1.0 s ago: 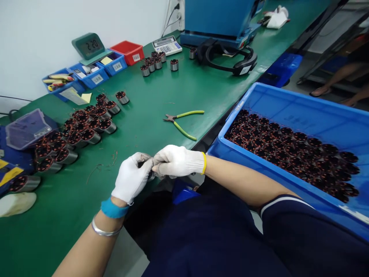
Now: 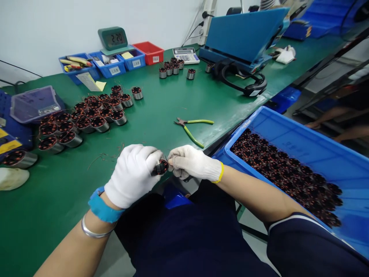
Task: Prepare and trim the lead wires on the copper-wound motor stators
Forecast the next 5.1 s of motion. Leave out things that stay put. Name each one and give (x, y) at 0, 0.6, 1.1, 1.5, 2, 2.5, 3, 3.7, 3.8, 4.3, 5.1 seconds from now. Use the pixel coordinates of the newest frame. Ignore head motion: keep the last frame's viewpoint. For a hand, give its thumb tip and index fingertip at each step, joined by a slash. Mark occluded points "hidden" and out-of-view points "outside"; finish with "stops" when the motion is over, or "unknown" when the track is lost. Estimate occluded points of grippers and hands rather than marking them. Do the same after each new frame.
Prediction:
copper-wound motor stator: (161, 166) (161, 160) (171, 160) (164, 161) (164, 162) (161, 162) (155, 159) (155, 160) (156, 159) (158, 166) (156, 163)
left hand: (156, 164)/(160, 155) (169, 159)/(170, 157) (163, 165)/(164, 149) (170, 165)/(164, 159) (169, 165)/(163, 159) (166, 167)/(160, 161) (164, 157)/(142, 161) (163, 164)/(157, 156) (163, 164)/(157, 153) (157, 149)/(155, 146) (166, 167)/(157, 159)
right hand: (170, 162)/(169, 166) (170, 163)/(182, 168) (174, 150)/(189, 160) (166, 158)/(179, 160) (171, 149)/(177, 152) unknown

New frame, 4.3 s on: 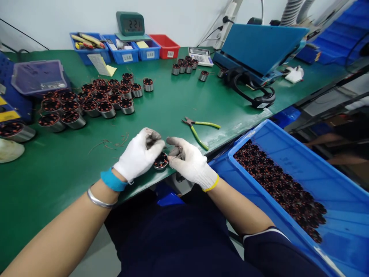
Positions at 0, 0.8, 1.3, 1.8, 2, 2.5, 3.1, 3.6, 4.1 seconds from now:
copper-wound motor stator: (161, 162) (158, 158) (159, 156) stops
left hand: (162, 144)/(160, 142) (169, 163)/(159, 155) (171, 163)/(158, 152) (168, 161)/(156, 147) (167, 161)/(155, 135) (168, 158)/(150, 123) (169, 159)/(152, 125) stops
right hand: (169, 158)/(165, 140) (173, 147)/(172, 147) (181, 156)/(179, 153) (162, 134)/(155, 125) (162, 133)/(155, 125) (175, 156)/(174, 145) (168, 168)/(166, 133) (173, 137)/(174, 142) (174, 160)/(172, 151)

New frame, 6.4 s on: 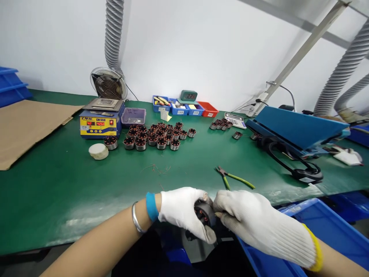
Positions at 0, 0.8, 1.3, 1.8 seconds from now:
copper-wound motor stator: (205, 213) (197, 197) stops
left hand: (212, 245)/(207, 219) (195, 200)/(196, 196) (198, 200)/(190, 195) (198, 202)/(192, 197)
right hand: (224, 210)/(225, 216) (220, 201)/(225, 190) (200, 199)/(199, 191) (209, 204)/(205, 185)

